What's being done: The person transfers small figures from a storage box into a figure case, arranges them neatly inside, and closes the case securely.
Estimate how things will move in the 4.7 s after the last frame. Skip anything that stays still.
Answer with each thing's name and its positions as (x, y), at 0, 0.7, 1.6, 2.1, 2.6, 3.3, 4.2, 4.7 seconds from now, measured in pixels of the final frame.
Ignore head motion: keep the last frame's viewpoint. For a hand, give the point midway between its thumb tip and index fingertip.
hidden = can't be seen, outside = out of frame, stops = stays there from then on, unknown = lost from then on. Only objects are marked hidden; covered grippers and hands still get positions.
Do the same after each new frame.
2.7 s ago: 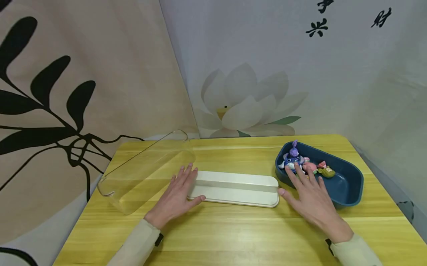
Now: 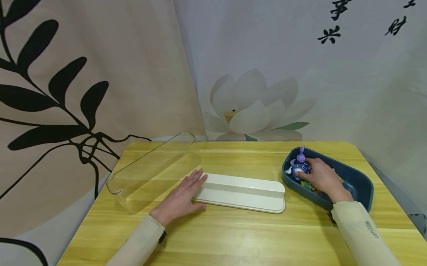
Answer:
blue Stitch figure: (300, 168) (298, 170) (299, 168) (291, 166) (266, 171) (226, 180) (209, 189) (205, 190)
left hand: (202, 191) (202, 191) (198, 189) (198, 189) (198, 189) (196, 188) stops
right hand: (296, 165) (290, 168) (293, 168) (286, 165) (261, 171) (219, 181) (203, 190) (199, 191)

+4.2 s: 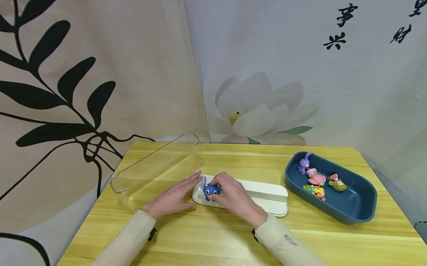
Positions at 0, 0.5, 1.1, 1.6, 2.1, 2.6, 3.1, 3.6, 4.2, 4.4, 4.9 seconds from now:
right hand: (206, 192) (202, 192) (201, 192) (202, 193) (214, 188) (248, 180) (286, 173) (311, 175) (316, 180) (316, 181) (313, 186)

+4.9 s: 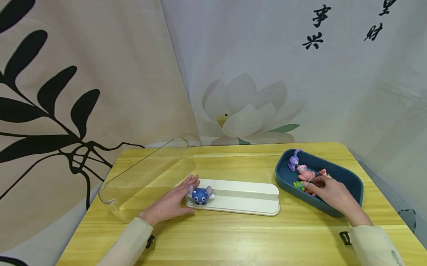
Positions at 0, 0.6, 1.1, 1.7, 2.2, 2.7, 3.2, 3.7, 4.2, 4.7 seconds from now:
coral, yellow and green figure: (304, 187) (305, 186) (306, 184) (306, 176) (289, 177) (268, 183) (250, 186) (232, 190) (223, 194) (220, 196)
right hand: (303, 183) (300, 185) (300, 185) (301, 174) (286, 174) (265, 179) (246, 185) (226, 190) (216, 194) (213, 196)

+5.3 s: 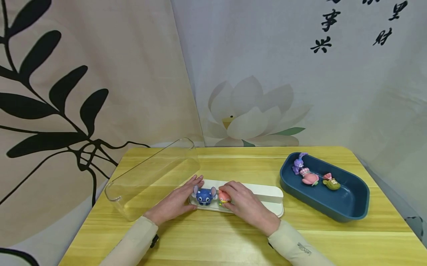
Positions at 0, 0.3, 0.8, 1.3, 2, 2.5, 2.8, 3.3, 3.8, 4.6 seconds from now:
right hand: (217, 197) (216, 198) (216, 196) (216, 195) (251, 179) (293, 172) (306, 165) (302, 155) (294, 155) (293, 162)

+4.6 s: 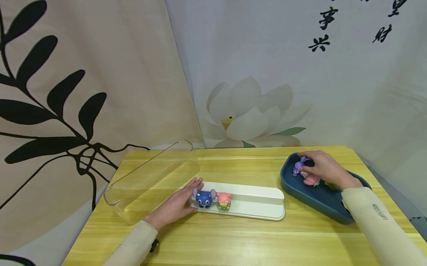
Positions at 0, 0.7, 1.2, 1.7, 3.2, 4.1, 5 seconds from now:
purple rabbit figure: (299, 166) (296, 168) (299, 159) (292, 166) (252, 194) (240, 201) (238, 201)
right hand: (294, 162) (292, 164) (295, 156) (289, 164) (249, 193) (234, 200) (232, 199)

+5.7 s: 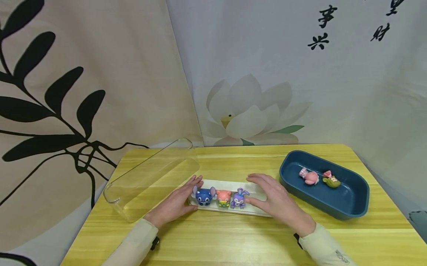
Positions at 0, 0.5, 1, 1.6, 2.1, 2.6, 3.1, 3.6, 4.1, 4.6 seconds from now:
right hand: (242, 190) (268, 178) (294, 173) (309, 169) (313, 167) (303, 173) (301, 177) (300, 180) (302, 178) (305, 177)

